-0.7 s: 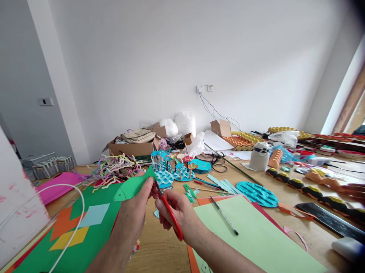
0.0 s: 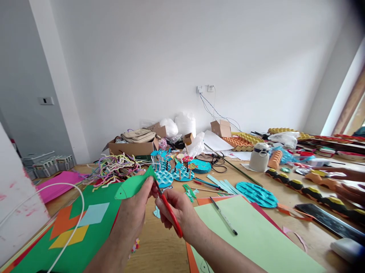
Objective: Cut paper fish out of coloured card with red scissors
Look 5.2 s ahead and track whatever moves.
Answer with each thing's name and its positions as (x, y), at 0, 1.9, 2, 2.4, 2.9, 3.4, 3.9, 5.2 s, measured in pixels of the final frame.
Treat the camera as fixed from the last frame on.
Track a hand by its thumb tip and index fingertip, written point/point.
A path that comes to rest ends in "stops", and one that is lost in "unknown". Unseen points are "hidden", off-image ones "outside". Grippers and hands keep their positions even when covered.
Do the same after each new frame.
dark green paper fish: (133, 185) hidden hidden hidden (133, 178) (135, 179) (135, 180) (135, 187)
right hand: (150, 197)/(160, 209) (150, 201)/(161, 209) (150, 201)/(161, 210) (150, 202)/(162, 210) (151, 203)/(163, 210) (149, 203)/(161, 210) (150, 203)/(164, 210) (157, 204)/(170, 210)

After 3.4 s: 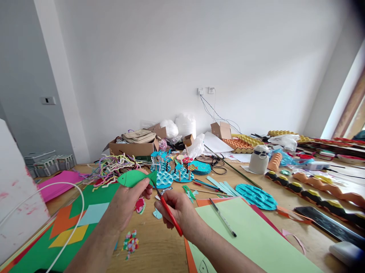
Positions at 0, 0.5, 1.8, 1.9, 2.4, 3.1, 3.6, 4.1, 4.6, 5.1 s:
dark green paper fish: (136, 179) (136, 179) (136, 187) (134, 187) (139, 193) (147, 195) (149, 201) stops
left hand: (151, 178)/(152, 184) (151, 178)/(153, 183) (134, 168)/(141, 168) (136, 174)/(141, 172) (147, 183)/(146, 190) (155, 181)/(152, 186) (158, 185)/(156, 189) stops
right hand: (149, 203)/(161, 210) (151, 203)/(164, 210) (157, 204)/(169, 210) (158, 204)/(169, 210) (158, 207)/(171, 209) (157, 198)/(163, 210) stops

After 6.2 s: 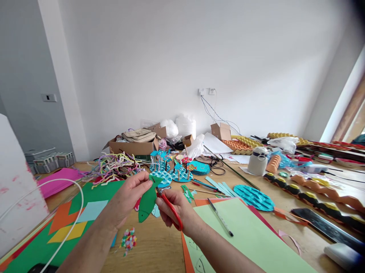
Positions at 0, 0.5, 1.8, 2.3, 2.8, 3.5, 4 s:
dark green paper fish: (148, 201) (146, 202) (140, 204) (136, 205) (134, 206) (130, 209) (130, 209)
left hand: (154, 179)/(155, 184) (153, 180)/(149, 188) (152, 181)/(149, 189) (152, 182)/(151, 192) (151, 184)/(145, 194) (148, 188)/(147, 196) (150, 189)/(153, 196)
right hand: (153, 197)/(160, 208) (153, 198)/(160, 208) (150, 203)/(160, 211) (149, 204)/(160, 211) (149, 206)/(159, 212) stops

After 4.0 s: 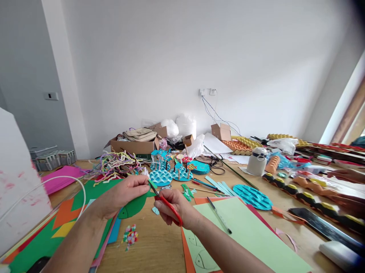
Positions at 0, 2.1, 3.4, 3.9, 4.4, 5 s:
red scissors: (167, 202) hidden hidden (201, 212) (219, 197) (216, 205)
dark green paper fish: (134, 205) (144, 192) (159, 209) stops
left hand: (153, 186)/(156, 193) (153, 187)/(154, 181) (165, 203)/(164, 203) (161, 201)/(163, 204) (175, 215)/(182, 212) (186, 213)/(185, 207)

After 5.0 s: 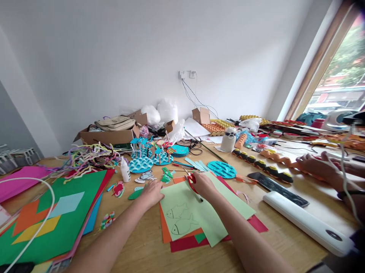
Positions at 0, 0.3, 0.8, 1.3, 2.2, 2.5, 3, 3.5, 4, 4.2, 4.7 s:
red scissors: (190, 181) (190, 185) (188, 172) (181, 165) (186, 167) (194, 158) (196, 137) (163, 216) (158, 207) (158, 203) (158, 203)
light green card with fish drawings: (201, 206) (201, 206) (201, 210) (194, 214) (188, 201) (184, 187) (168, 167) (161, 156) (151, 141) (153, 143) (148, 143)
black and clear pen: (196, 193) (195, 193) (187, 171) (177, 167) (176, 166) hidden hidden hidden hidden hidden hidden
right hand: (192, 182)/(192, 181) (190, 187)/(192, 185) (192, 175)/(192, 172) (180, 167)/(181, 164) (187, 170)/(187, 170) (190, 164)/(190, 159) (190, 137)/(194, 136) (151, 205)/(156, 225) (149, 194)/(148, 216) (151, 190)/(147, 212) (152, 190)/(146, 208)

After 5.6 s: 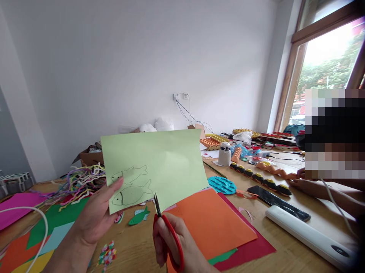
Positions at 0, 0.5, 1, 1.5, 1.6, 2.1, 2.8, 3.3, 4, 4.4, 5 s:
red scissors: (164, 229) (177, 246) (165, 234) (165, 228) (164, 227) (161, 225) (162, 223) (163, 221) (164, 224) (164, 222) (165, 221)
light green card with fish drawings: (156, 168) (159, 173) (159, 173) (157, 172) (157, 172) (157, 172) (160, 172) (162, 172) (164, 175) (164, 177) (168, 179)
left hand: (125, 178)/(128, 170) (125, 184)/(123, 171) (128, 202)/(123, 178) unknown
right hand: (159, 216)/(155, 237) (164, 234)/(166, 259) (162, 221)/(157, 248) (162, 214)/(155, 244) (162, 213)/(156, 243) (158, 213)/(151, 233) (160, 211)/(153, 233) (161, 208)/(154, 228) (162, 208)/(153, 228) (161, 208)/(154, 229) (162, 205)/(156, 226)

